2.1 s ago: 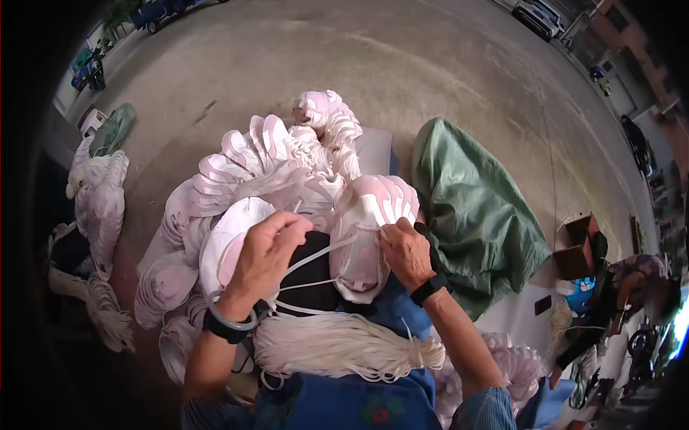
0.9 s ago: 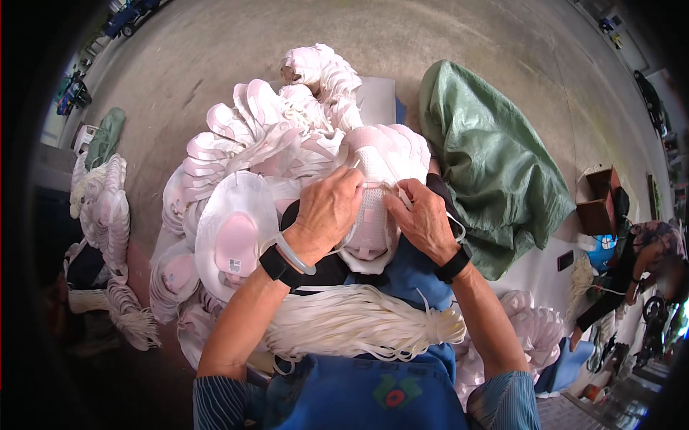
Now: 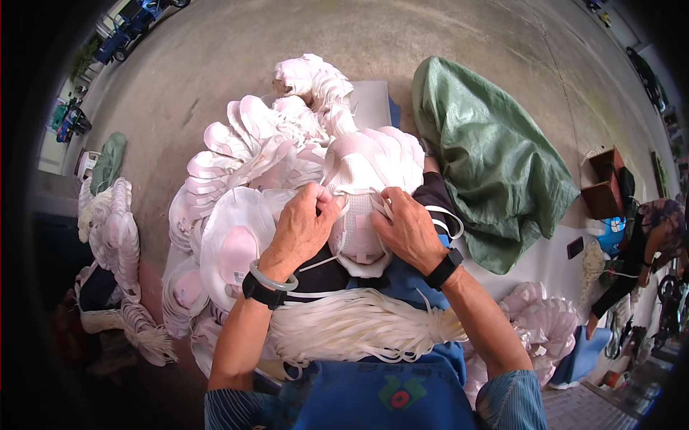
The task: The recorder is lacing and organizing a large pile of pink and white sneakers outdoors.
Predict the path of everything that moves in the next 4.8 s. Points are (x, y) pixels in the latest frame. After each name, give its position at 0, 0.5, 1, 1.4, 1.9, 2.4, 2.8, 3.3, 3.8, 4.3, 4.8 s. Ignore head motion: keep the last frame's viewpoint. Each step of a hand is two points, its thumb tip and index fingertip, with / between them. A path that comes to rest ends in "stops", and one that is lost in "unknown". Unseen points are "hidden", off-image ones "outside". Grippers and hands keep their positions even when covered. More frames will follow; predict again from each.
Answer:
pink and white sneaker upper: (358, 213) (359, 213) (360, 213) (360, 212) (356, 215) (348, 214) (318, 238) (355, 206) (365, 208) (361, 211) (355, 213)
flat white shoelace: (358, 192) (359, 193) (359, 194) (357, 195) (356, 199) (350, 209) (338, 282) (395, 249) (377, 294) (371, 284) (354, 234)
left hand: (341, 205)/(325, 203) (339, 233)/(327, 231) (323, 233)/(325, 219) (344, 243)/(356, 246) (347, 243)/(355, 245) (346, 252)/(359, 256) (377, 323)/(383, 307) (372, 212)/(398, 241) (357, 224)/(369, 234) (353, 235)/(363, 248) (348, 247)/(337, 225)
right hand: (382, 214)/(388, 196) (377, 216)/(386, 199) (389, 222)/(391, 212) (370, 243)/(360, 234) (366, 245)/(362, 235) (357, 247)/(353, 240) unknown

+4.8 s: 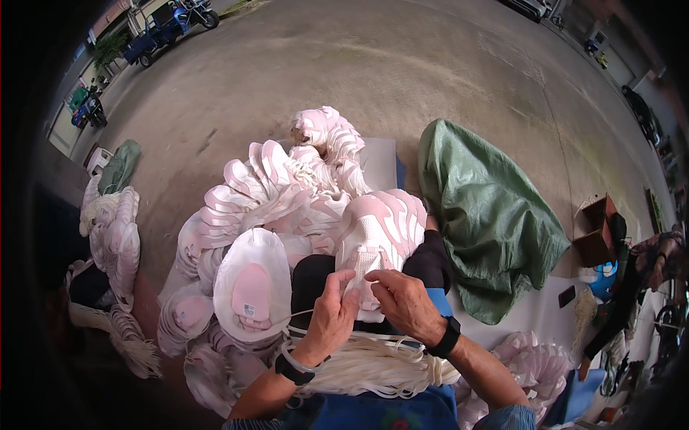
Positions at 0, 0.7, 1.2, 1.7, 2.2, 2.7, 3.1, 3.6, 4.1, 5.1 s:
flat white shoelace: (364, 282) (370, 287) (367, 255) (365, 256) (368, 258) (370, 259) (368, 257) (363, 252) (365, 253) (370, 255)
left hand: (358, 292)/(349, 272) (369, 291)/(385, 301) (184, 292)/(189, 289) (110, 303)/(114, 289) (106, 287)/(106, 268) (157, 283)/(159, 263) (336, 266)/(333, 263) (329, 247)/(323, 246) (338, 266)/(335, 270) (350, 251)/(343, 252)
right hand: (375, 288)/(371, 280) (367, 305)/(372, 320) (447, 272)/(452, 291) (421, 302)/(425, 293) (414, 301)/(415, 297) (402, 263)/(402, 261) (402, 267)/(403, 265) (397, 257)/(401, 262) (393, 258)/(398, 260) (387, 279)/(396, 265)

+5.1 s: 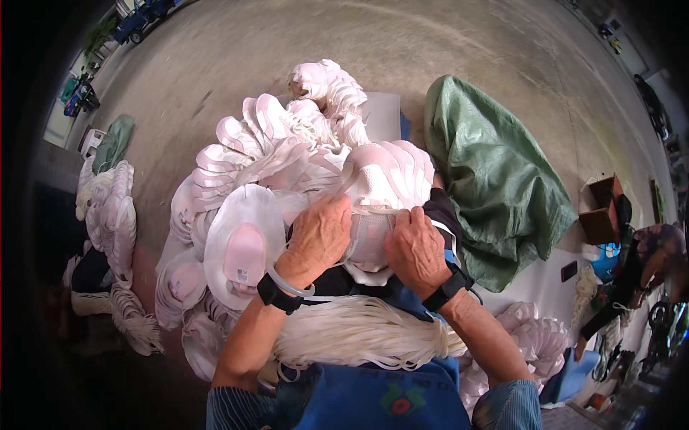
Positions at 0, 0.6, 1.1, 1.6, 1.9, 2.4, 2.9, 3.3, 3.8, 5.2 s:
pink and white sneaker upper: (371, 224) (372, 223) (378, 218) (391, 198) (382, 189) (378, 192) (404, 181) (402, 172) (408, 173) (443, 223)
flat white shoelace: (371, 212) (371, 211) (377, 207) (427, 217) (421, 213) (414, 216) (431, 214) hidden hidden hidden
left hand: (349, 208)/(342, 209) (354, 207)/(348, 202) (359, 234)/(353, 200) (353, 237)/(346, 203) (343, 236)/(340, 214) (342, 233)/(344, 208) (346, 215)/(344, 197) (341, 201)/(338, 178) (339, 224)/(335, 204) (500, 365)/(502, 354)
right hand: (390, 239)/(400, 224) (400, 232)/(401, 222) (395, 229)/(394, 218) (377, 222)/(379, 212) (368, 218)/(374, 214) (346, 228)/(355, 221) (347, 228)/(350, 227) (340, 213)/(345, 220) (342, 217)/(344, 218) (377, 274)/(368, 259)

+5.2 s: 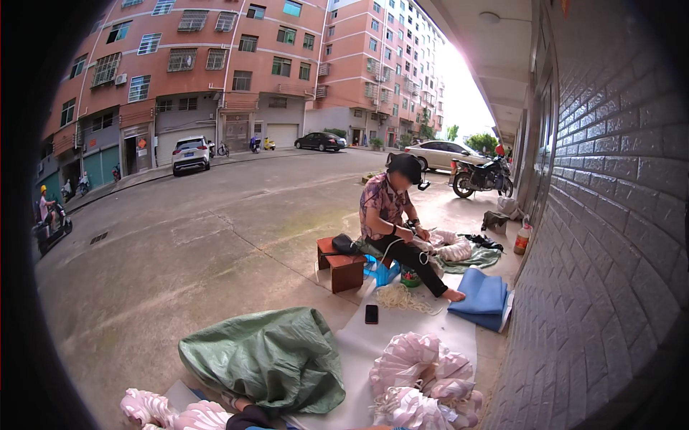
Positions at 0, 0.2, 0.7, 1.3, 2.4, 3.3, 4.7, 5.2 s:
pink and white sneaker upper: (199, 421) (202, 422) outside outside outside stops
left hand: outside/(293, 429) (308, 429)/(312, 423) outside outside unknown
right hand: outside outside outside outside (311, 331)/(306, 341) outside outside outside

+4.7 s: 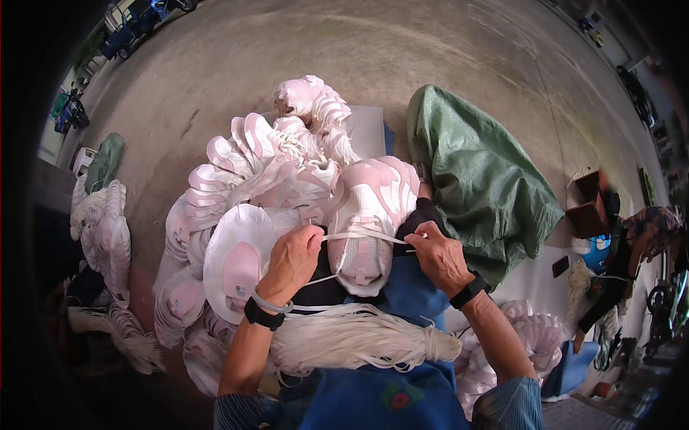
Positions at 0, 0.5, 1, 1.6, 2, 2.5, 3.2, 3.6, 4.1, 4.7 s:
pink and white sneaker upper: (361, 239) (362, 240) (361, 239) (362, 239) (362, 239) (365, 239) (359, 233) (366, 217) stops
left hand: (317, 238)/(317, 235) (330, 250)/(329, 246) (332, 240)/(332, 238) (336, 234)/(335, 233) (336, 234)/(335, 235) (341, 237)/(338, 236) (334, 247)/(332, 240) (332, 251)/(330, 229) (335, 254)/(333, 236) (335, 249)/(337, 236)
right hand: (418, 248)/(411, 237) (408, 258)/(411, 259) (396, 247)/(395, 242) (396, 246)/(396, 244) (394, 242)/(396, 241) (393, 240)/(398, 240) (377, 245)/(378, 241) (378, 248)/(384, 237) (367, 241)/(371, 233) (368, 243)/(371, 234)

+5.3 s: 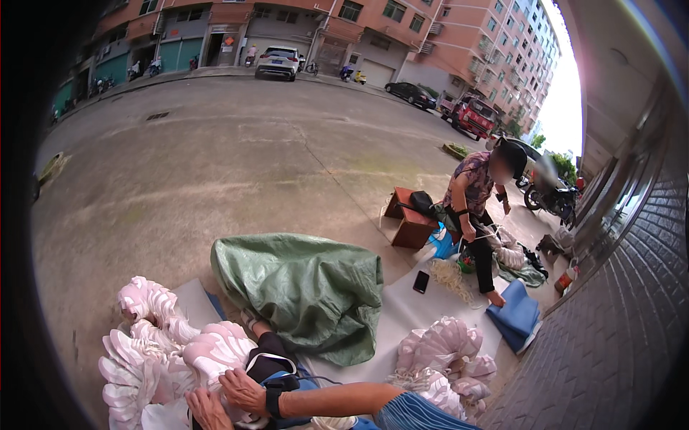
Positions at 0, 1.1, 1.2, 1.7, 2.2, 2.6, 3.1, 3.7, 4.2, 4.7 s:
pink and white sneaker upper: (219, 378) (214, 391) (215, 391) (211, 393) (213, 396) (220, 394) (227, 394) (221, 390) (213, 379) (214, 378)
flat white shoelace: (220, 382) (212, 388) (212, 388) (209, 390) (215, 399) (221, 395) (225, 392) (219, 391) (215, 385) (212, 385)
left hand: (218, 404)/(212, 390) outside/(238, 421) outside/(240, 416) outside/(223, 419) unknown
right hand: (233, 395)/(234, 390) outside outside (246, 402)/(239, 403) (350, 301)/(346, 301) (312, 334)/(308, 337) (241, 392)/(240, 386) (237, 400)/(237, 395) (230, 390)/(230, 384) (232, 389)/(227, 382)

